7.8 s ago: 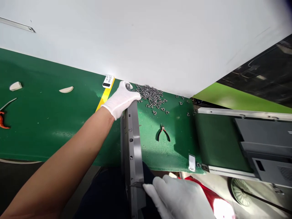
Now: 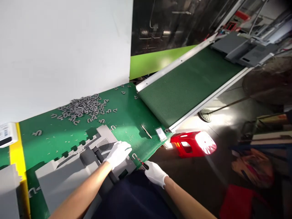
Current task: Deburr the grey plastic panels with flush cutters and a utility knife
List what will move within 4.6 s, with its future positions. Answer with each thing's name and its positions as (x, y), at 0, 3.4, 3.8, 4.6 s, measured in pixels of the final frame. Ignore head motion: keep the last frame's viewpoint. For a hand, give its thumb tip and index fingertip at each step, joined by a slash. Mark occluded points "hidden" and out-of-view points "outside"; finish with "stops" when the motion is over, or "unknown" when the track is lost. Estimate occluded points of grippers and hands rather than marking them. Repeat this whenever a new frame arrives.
grey plastic panel: (75, 176) (95, 165) (99, 165) (98, 165)
black and red flush cutters: (144, 165) (127, 144) (116, 135) (116, 135)
left hand: (131, 149)/(131, 151) (117, 124)/(115, 127) stops
right hand: (146, 170)/(143, 169) (126, 142)/(128, 150) (115, 134)/(119, 141) (115, 133)/(119, 140)

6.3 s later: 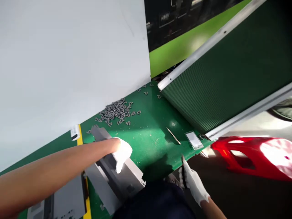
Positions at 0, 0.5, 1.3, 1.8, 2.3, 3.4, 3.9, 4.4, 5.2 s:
grey plastic panel: (114, 173) (120, 166) (128, 154) (128, 151) (127, 153) (127, 153) (128, 151) (131, 150) (132, 151)
black and red flush cutters: (184, 170) (179, 165) (164, 153) (163, 152) (164, 153) (162, 151) (168, 147) (157, 140) (145, 131)
right hand: (181, 159)/(181, 172) (180, 154)/(178, 169) (164, 152)/(169, 158) (164, 150)/(169, 156) (163, 151)/(168, 157) (162, 150)/(167, 155) (168, 143)/(169, 154) unknown

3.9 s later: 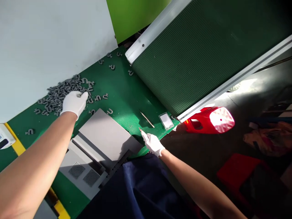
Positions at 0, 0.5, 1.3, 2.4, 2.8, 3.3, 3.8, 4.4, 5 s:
grey plastic panel: (96, 152) (100, 149) (102, 149) (101, 148) (97, 149) (53, 180) outside outside outside
metal utility knife: (147, 120) (147, 120) (147, 120) (147, 120) (147, 120) (143, 118) (98, 125) outside outside
black and red flush cutters: (143, 133) (132, 128) (117, 119) (116, 119) (129, 116) (129, 124) stops
grey U-shaped plastic tab: (110, 111) (110, 112) (111, 112) (109, 110) (85, 102) hidden hidden hidden hidden

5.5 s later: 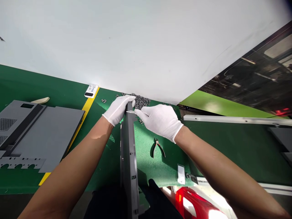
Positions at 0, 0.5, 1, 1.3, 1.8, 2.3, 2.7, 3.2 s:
grey plastic panel: (130, 161) (130, 161) (130, 161) (130, 161) (129, 161) (134, 166) stops
metal utility knife: (134, 112) (135, 112) (135, 112) (135, 112) (150, 104) (147, 151) (144, 189) (141, 188)
left hand: (135, 99)/(132, 108) (136, 100)/(133, 109) (136, 100)/(134, 108) (137, 102)/(133, 108) (138, 101)/(138, 102) (139, 110)/(138, 102) (137, 111)/(137, 102) (137, 109)/(136, 102)
right hand: (136, 111)/(145, 120) (137, 110)/(147, 118) (137, 110)/(146, 116) (136, 110)/(146, 115) (154, 106)/(154, 121) unknown

